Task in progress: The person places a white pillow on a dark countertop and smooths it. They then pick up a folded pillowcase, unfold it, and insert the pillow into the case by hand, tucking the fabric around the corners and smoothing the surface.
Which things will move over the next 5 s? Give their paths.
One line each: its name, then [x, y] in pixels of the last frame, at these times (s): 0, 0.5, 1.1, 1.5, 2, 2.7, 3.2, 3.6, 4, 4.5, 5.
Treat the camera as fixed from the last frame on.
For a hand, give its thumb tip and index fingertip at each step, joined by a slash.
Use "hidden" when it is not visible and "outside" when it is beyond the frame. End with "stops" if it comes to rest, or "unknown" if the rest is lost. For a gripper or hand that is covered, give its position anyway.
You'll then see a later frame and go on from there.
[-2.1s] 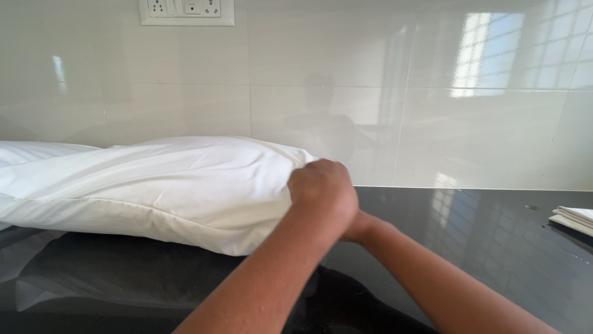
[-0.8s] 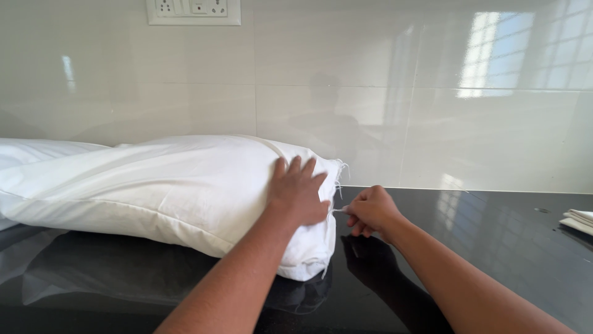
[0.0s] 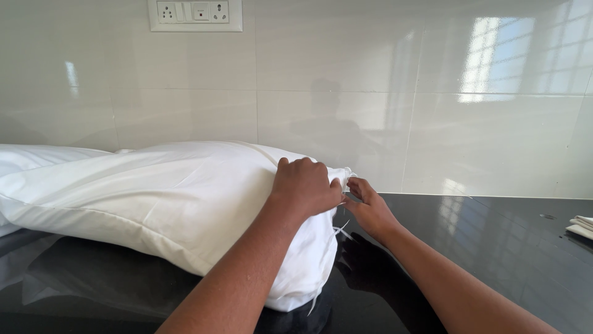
white pillow in a plain pillowcase: [185, 206] [189, 212] [191, 209] [185, 217] [183, 214] [199, 214] [232, 212] [314, 214] [321, 213] [324, 209] [333, 212]
left hand: [335, 185]/[314, 193] [326, 188]/[313, 193] [334, 197]/[322, 191] [339, 202]/[319, 181] [315, 235]/[334, 195] [177, 159]/[179, 154] [258, 169]/[217, 151] [332, 212]/[315, 178] [294, 181]/[277, 160] [229, 176]/[208, 178] [211, 194]/[203, 212]
right hand: [342, 198]/[350, 179] [327, 202]/[329, 186] [347, 210]/[331, 179] [364, 193]/[357, 183] [369, 205]/[359, 195] [311, 195]/[326, 178] [336, 163]/[349, 178] [322, 178]/[332, 158] [319, 197]/[338, 158] [352, 194]/[396, 162] [456, 195]/[466, 190]

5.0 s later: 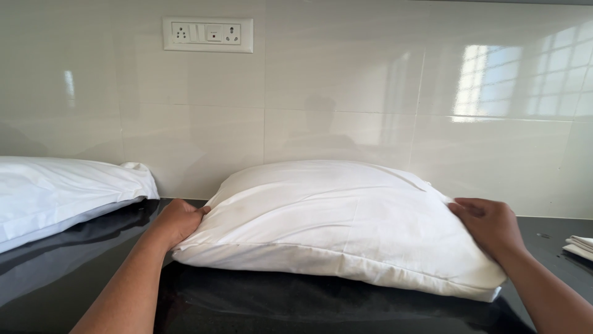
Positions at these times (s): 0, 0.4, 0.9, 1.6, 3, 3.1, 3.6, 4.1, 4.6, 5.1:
white pillow in a plain pillowcase: [334, 225] [331, 229] [328, 219] [345, 216] [270, 219] [260, 218] [250, 222] [243, 215] [246, 221] [262, 225]
left hand: [212, 207]/[203, 225] [207, 200]/[209, 208] [214, 196]/[214, 192] [210, 171]/[202, 187] [411, 184]/[381, 187] [399, 211]/[368, 192] [381, 196]/[379, 199] [399, 206]/[399, 208] [390, 205]/[388, 206] [292, 175]/[292, 172]
right hand: [451, 209]/[459, 204] [469, 222]/[461, 214] [479, 202]/[470, 195] [458, 161]/[448, 175] [396, 214]/[391, 218] [389, 219]/[384, 225] [386, 227]/[374, 230] [376, 206]/[371, 204] [400, 173]/[397, 173] [354, 179]/[350, 189]

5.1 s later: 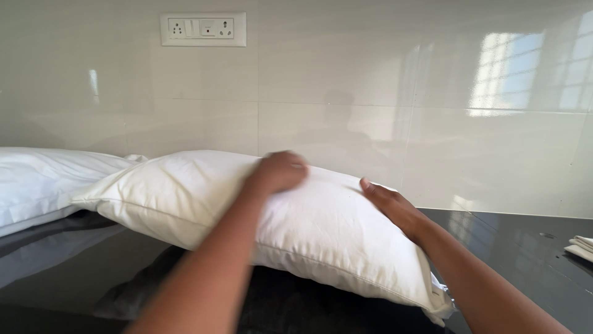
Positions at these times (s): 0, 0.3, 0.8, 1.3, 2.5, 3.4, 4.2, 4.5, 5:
white pillow in a plain pillowcase: [273, 221] [273, 223] [338, 222] [345, 221] [345, 221] [342, 242] [327, 246] stops
left hand: [304, 171]/[304, 169] [171, 169]/[164, 173] [230, 181]/[212, 199] [360, 224]/[377, 188] [319, 206]/[315, 180] [230, 173]/[223, 181] [294, 195]/[305, 183] [294, 197]/[306, 185] [296, 201]/[307, 188]
right hand: [367, 177]/[362, 187] [355, 195]/[365, 187] [358, 186]/[366, 170] [350, 205]/[361, 175] [369, 197]/[388, 175] [450, 190]/[462, 214] [386, 186]/[396, 188] [436, 192]/[446, 208] [350, 171]/[357, 163]

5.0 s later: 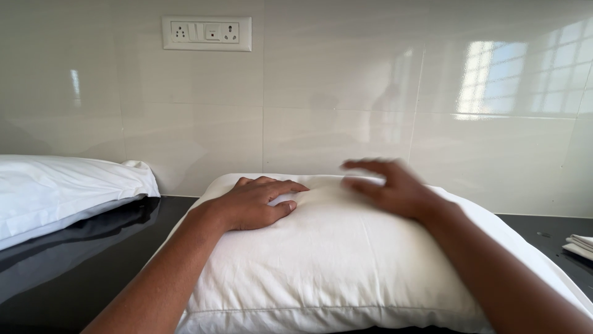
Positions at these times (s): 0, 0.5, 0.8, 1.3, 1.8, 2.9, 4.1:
left hand: [295, 205]/[305, 191] [327, 186]/[323, 179] [300, 183]/[289, 180] [302, 161]/[299, 148] [314, 190]/[318, 193] [318, 195]/[322, 195] [323, 191]/[324, 195]
right hand: [349, 173]/[354, 165] [351, 204]/[334, 193] [358, 203]/[346, 194] [345, 213]/[332, 204] [368, 206]/[368, 203] [352, 198]/[367, 204] [402, 197]/[417, 204]

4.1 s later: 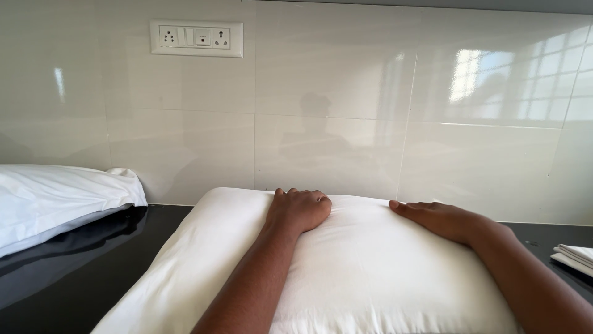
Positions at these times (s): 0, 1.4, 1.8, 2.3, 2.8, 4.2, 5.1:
white pillow in a plain pillowcase: [332, 274] [317, 267] [206, 270] [24, 256] outside [99, 234] [99, 234]
folded cream pillowcase: [574, 259] [574, 259] hidden hidden hidden outside [479, 276]
left hand: [318, 199]/[319, 203] [213, 194]/[190, 212] [91, 210]/[50, 236] outside [90, 278]/[81, 220] [423, 282]/[420, 260] [482, 294]/[476, 279]
right hand: [394, 206]/[409, 212] [407, 203]/[430, 228] [310, 257]/[307, 198] [138, 205]/[174, 187] [108, 209]/[146, 185] [579, 297]/outside outside

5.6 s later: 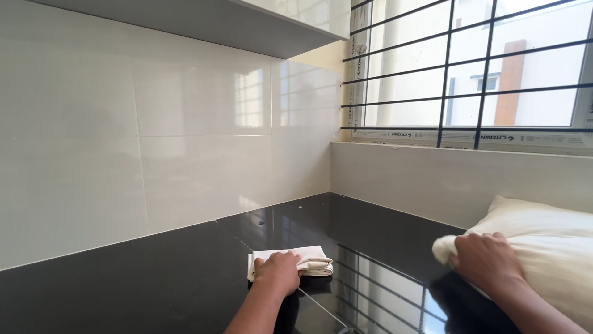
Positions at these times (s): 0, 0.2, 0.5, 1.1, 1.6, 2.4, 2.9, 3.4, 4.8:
folded cream pillowcase: [290, 263] [279, 261] [209, 266] outside outside [61, 248] [80, 244] [14, 240] [72, 250]
off-white striped pillow: [537, 255] [533, 257] [429, 252] [235, 256] [188, 270] [195, 260] stops
left hand: [300, 274]/[297, 261] [289, 269]/[288, 260] [214, 275]/[217, 261] outside outside outside/[11, 233] [62, 306]/[52, 232] [52, 278]/[66, 255] outside
right hand: [457, 264]/[473, 257] [433, 243]/[459, 250] [316, 246]/[338, 244] [9, 327]/[53, 301] outside [81, 204]/[82, 212] [102, 197]/[90, 207] [39, 241]/[31, 234] [133, 219]/[136, 185]

